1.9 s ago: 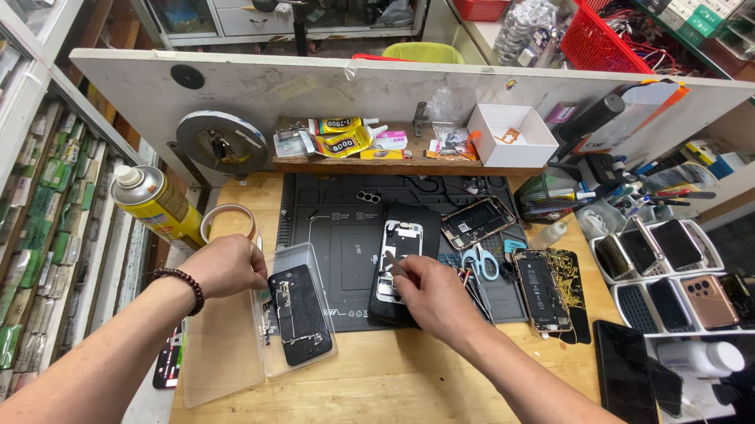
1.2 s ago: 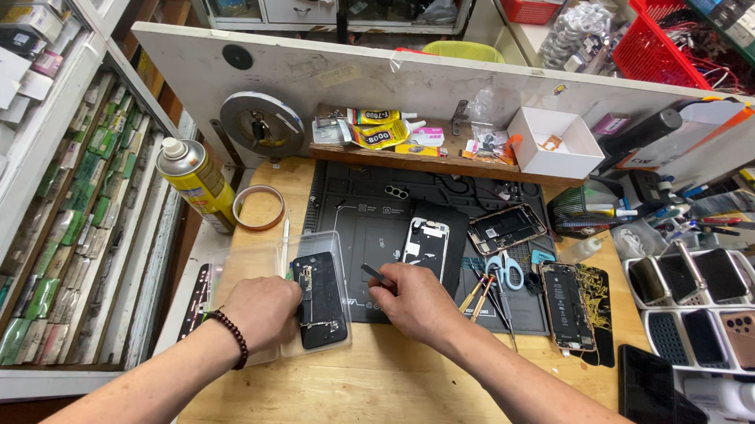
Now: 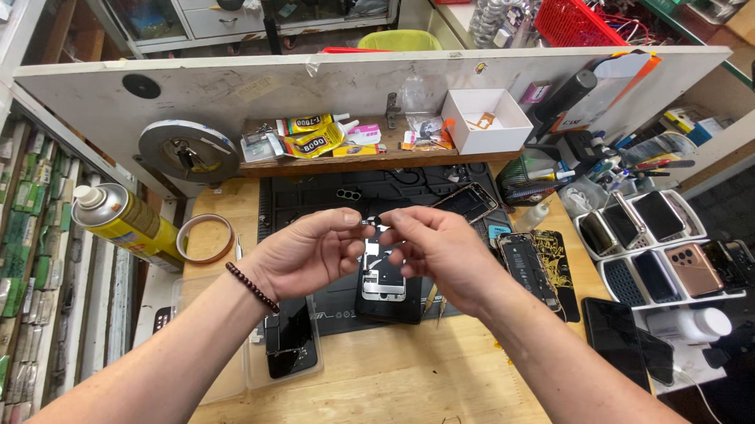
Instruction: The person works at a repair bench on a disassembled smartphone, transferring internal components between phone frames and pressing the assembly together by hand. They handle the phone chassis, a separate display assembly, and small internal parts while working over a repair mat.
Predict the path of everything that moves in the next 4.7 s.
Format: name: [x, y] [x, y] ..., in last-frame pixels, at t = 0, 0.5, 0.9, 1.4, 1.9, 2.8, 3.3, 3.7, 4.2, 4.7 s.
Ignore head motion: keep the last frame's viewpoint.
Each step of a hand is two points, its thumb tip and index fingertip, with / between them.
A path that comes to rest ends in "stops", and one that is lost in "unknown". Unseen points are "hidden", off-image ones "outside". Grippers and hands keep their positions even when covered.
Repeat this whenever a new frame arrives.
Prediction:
white phone display assembly: [385, 261] [385, 261] [381, 255] [381, 238] stops
small black home button with flex cable: [372, 223] hidden hidden hidden [380, 218] [391, 253] [406, 252] [382, 252] [367, 262] [353, 271]
left hand: [351, 216]/[358, 221] [353, 246]/[352, 248] [379, 251]/[370, 254] [377, 238]/[368, 240] [372, 209]/[380, 228] [371, 253]/[375, 249] [354, 253]/[357, 249] [371, 251]/[372, 251] [354, 268]/[358, 265] [352, 275]/[354, 275]
right hand: [401, 219]/[385, 224] [415, 231]/[411, 236] [412, 252]/[408, 257] [409, 240]/[405, 243] [389, 223]/[386, 221] [400, 253]/[399, 245] [414, 252]/[416, 243] [395, 250]/[392, 250] [392, 254]/[394, 256] [396, 252]/[399, 245]

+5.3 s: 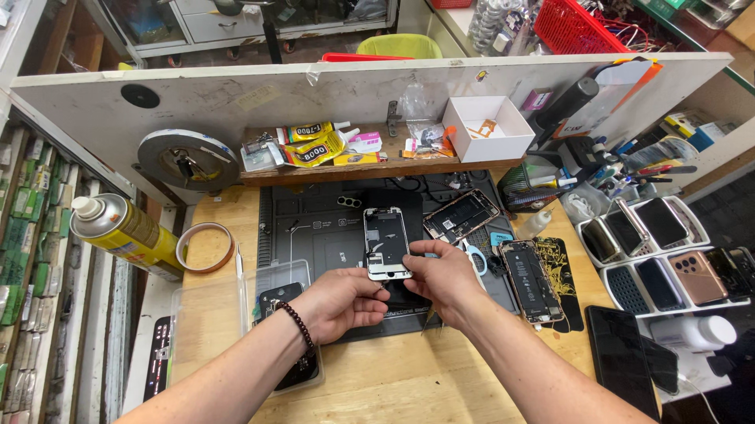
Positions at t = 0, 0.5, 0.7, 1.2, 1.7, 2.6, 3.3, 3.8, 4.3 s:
small black home button with flex cable: [385, 286] [390, 284] [392, 283] [394, 280] stops
left hand: [379, 284]/[381, 283] [384, 286]/[385, 285] [385, 286]/[389, 283] [387, 282]/[387, 277] [390, 278]/[392, 276] [384, 269]/[389, 272] [383, 269]/[384, 271] [384, 269]/[378, 262] [384, 266]/[369, 249]
right hand: [406, 258]/[409, 249] [410, 258]/[411, 250] [410, 256]/[411, 249] [410, 254]/[409, 245] [414, 253]/[411, 245] [406, 264]/[404, 270] [404, 273]/[402, 269] [404, 274]/[406, 268] [405, 281]/[408, 279]

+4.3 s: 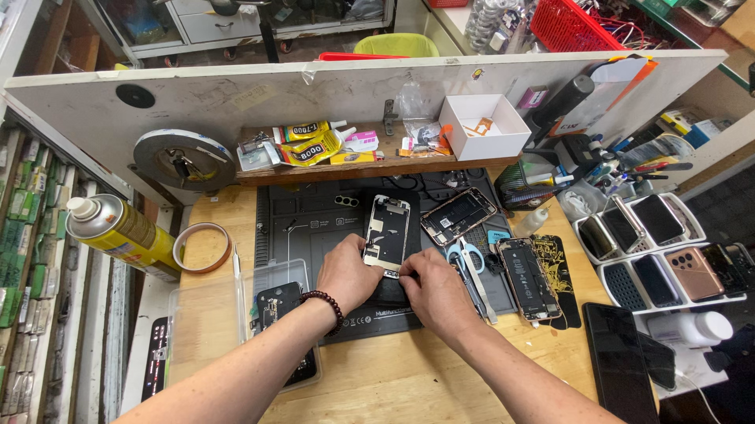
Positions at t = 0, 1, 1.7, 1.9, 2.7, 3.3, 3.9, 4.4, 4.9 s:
left hand: [381, 264]/[366, 247] [391, 273]/[391, 276] [386, 280]/[390, 270] [387, 279]/[390, 272] [388, 275]/[387, 272] [383, 277]/[387, 269] [387, 275]/[386, 249] [385, 270]/[381, 248] [366, 262]/[361, 259]
right hand: [403, 279]/[406, 277] [438, 271]/[449, 264] [438, 254]/[446, 254] [455, 215]/[459, 217] [412, 284]/[409, 274] [411, 283]/[410, 275] [410, 281]/[408, 275] [404, 280]/[410, 264] [398, 268]/[404, 264]

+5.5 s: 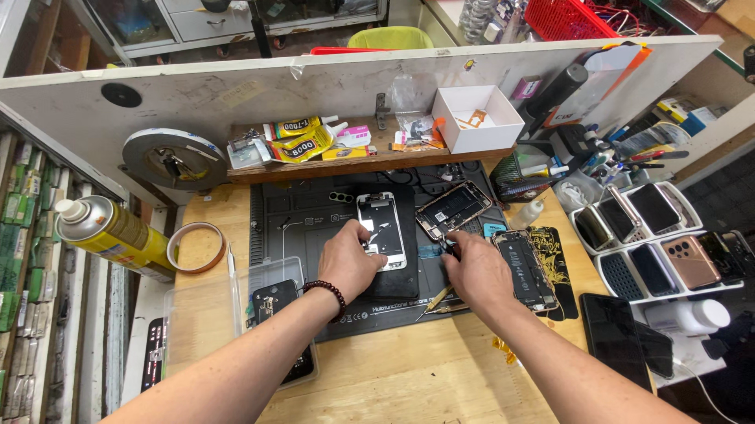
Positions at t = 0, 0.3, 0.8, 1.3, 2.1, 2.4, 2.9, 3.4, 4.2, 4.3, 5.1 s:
left hand: [386, 260]/[367, 241] [390, 259]/[372, 238] [393, 263]/[372, 238] [394, 263]/[372, 238] [394, 263]/[374, 239] [389, 263]/[375, 241] [388, 261]/[375, 240] [391, 260]/[376, 239] [372, 229]/[355, 226] [377, 232]/[363, 227] [388, 231]/[387, 232]
right hand: [445, 255]/[451, 236] [418, 276]/[415, 261] [412, 282]/[410, 265] [406, 289]/[403, 266] [408, 288]/[404, 265] [409, 289]/[401, 265] [409, 286]/[401, 264] [408, 286]/[403, 264] [414, 258]/[411, 246] [414, 262]/[410, 251] [411, 267]/[407, 258]

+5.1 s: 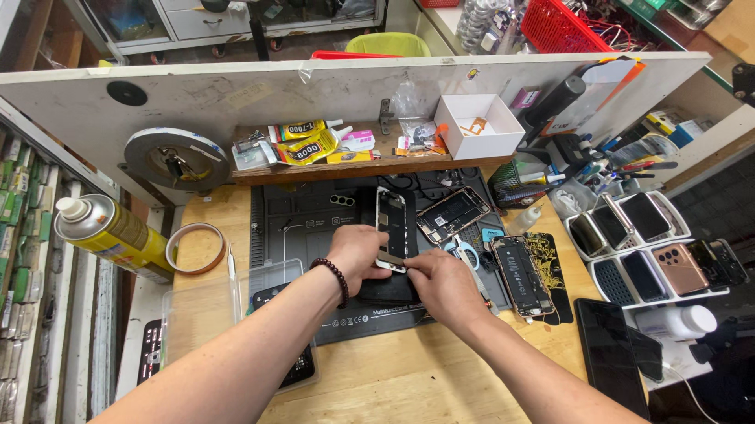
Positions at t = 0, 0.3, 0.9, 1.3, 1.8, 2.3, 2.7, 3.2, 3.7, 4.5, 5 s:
white phone display assembly: [392, 230] [397, 236] [393, 233] [398, 233] [379, 231] [381, 229] [378, 234] [397, 232] [392, 247] [392, 261] [394, 269]
left hand: [389, 235]/[387, 236] [393, 244]/[392, 242] [384, 242]/[390, 243] [382, 216]/[392, 238] [346, 205]/[399, 216] [356, 199]/[403, 212] [350, 202]/[396, 218] [374, 220]/[383, 227] [383, 262]/[374, 247] [385, 246]/[355, 218] [376, 237]/[362, 227]
right hand: [411, 271]/[408, 262] [414, 273]/[408, 272] [420, 267]/[417, 256] [415, 261]/[412, 251] [402, 276]/[402, 255] [395, 281]/[392, 268] [393, 289]/[393, 274] [411, 254]/[402, 244] [413, 263]/[402, 260] [409, 273]/[403, 275] [410, 281]/[406, 283]

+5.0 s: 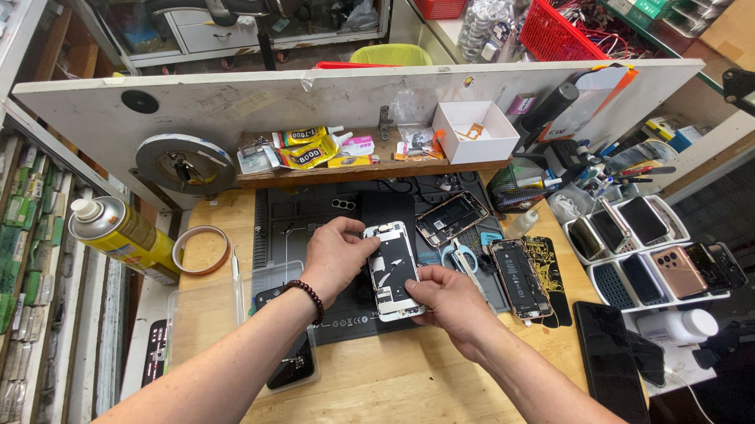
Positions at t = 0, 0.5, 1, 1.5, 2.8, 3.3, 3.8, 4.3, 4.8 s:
white phone display assembly: [393, 271] [398, 271] [521, 253] [586, 264] [450, 260] [441, 247] [454, 251] [439, 257] [424, 261]
rose-gold phone chassis: hidden hidden [456, 219] [461, 218] [378, 253] [382, 262] [387, 264] [389, 261] [374, 264]
black rectangular pad: [386, 250] [386, 250] [386, 250] [386, 250] [386, 250] [386, 250] [390, 256] [388, 260] [373, 270]
left hand: [375, 240]/[362, 231] [373, 236]/[365, 233] [438, 227]/[433, 208] [458, 239]/[451, 201] [370, 253]/[351, 244] [350, 254]/[392, 216] [358, 286]/[399, 228] [399, 229]/[382, 189] [345, 237]/[343, 206]
right hand: [409, 283]/[404, 284] [413, 282]/[409, 283] [530, 272]/[527, 270] [591, 283]/[589, 282] [465, 271]/[460, 274] [461, 254]/[452, 254] [476, 256]/[465, 257] [461, 268]/[447, 269] [440, 273]/[432, 272]

